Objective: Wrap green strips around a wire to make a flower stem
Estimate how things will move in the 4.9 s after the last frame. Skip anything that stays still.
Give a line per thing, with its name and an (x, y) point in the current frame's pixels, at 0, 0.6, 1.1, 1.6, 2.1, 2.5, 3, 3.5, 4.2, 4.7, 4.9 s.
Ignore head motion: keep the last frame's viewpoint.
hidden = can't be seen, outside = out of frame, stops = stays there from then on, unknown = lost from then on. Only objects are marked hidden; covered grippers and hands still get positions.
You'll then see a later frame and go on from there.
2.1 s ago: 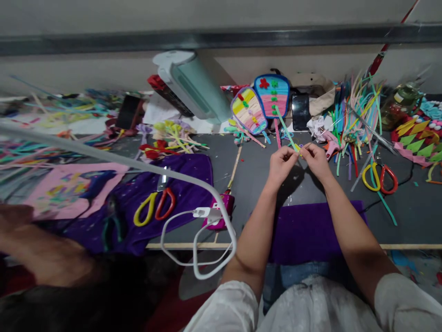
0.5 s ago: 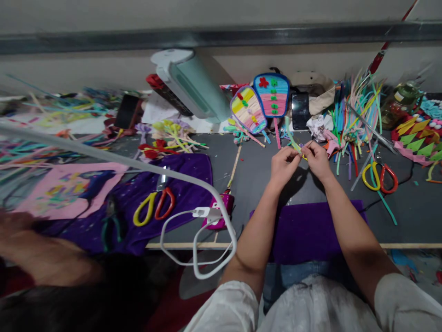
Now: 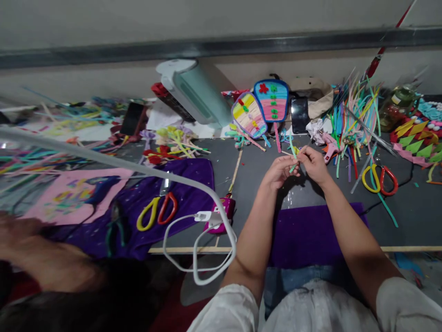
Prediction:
wire stem with green and yellow pipe cleaners: (294, 153) (299, 153) (295, 153) (295, 155) (296, 154) (296, 153) (299, 150) (298, 153) (303, 157) stops

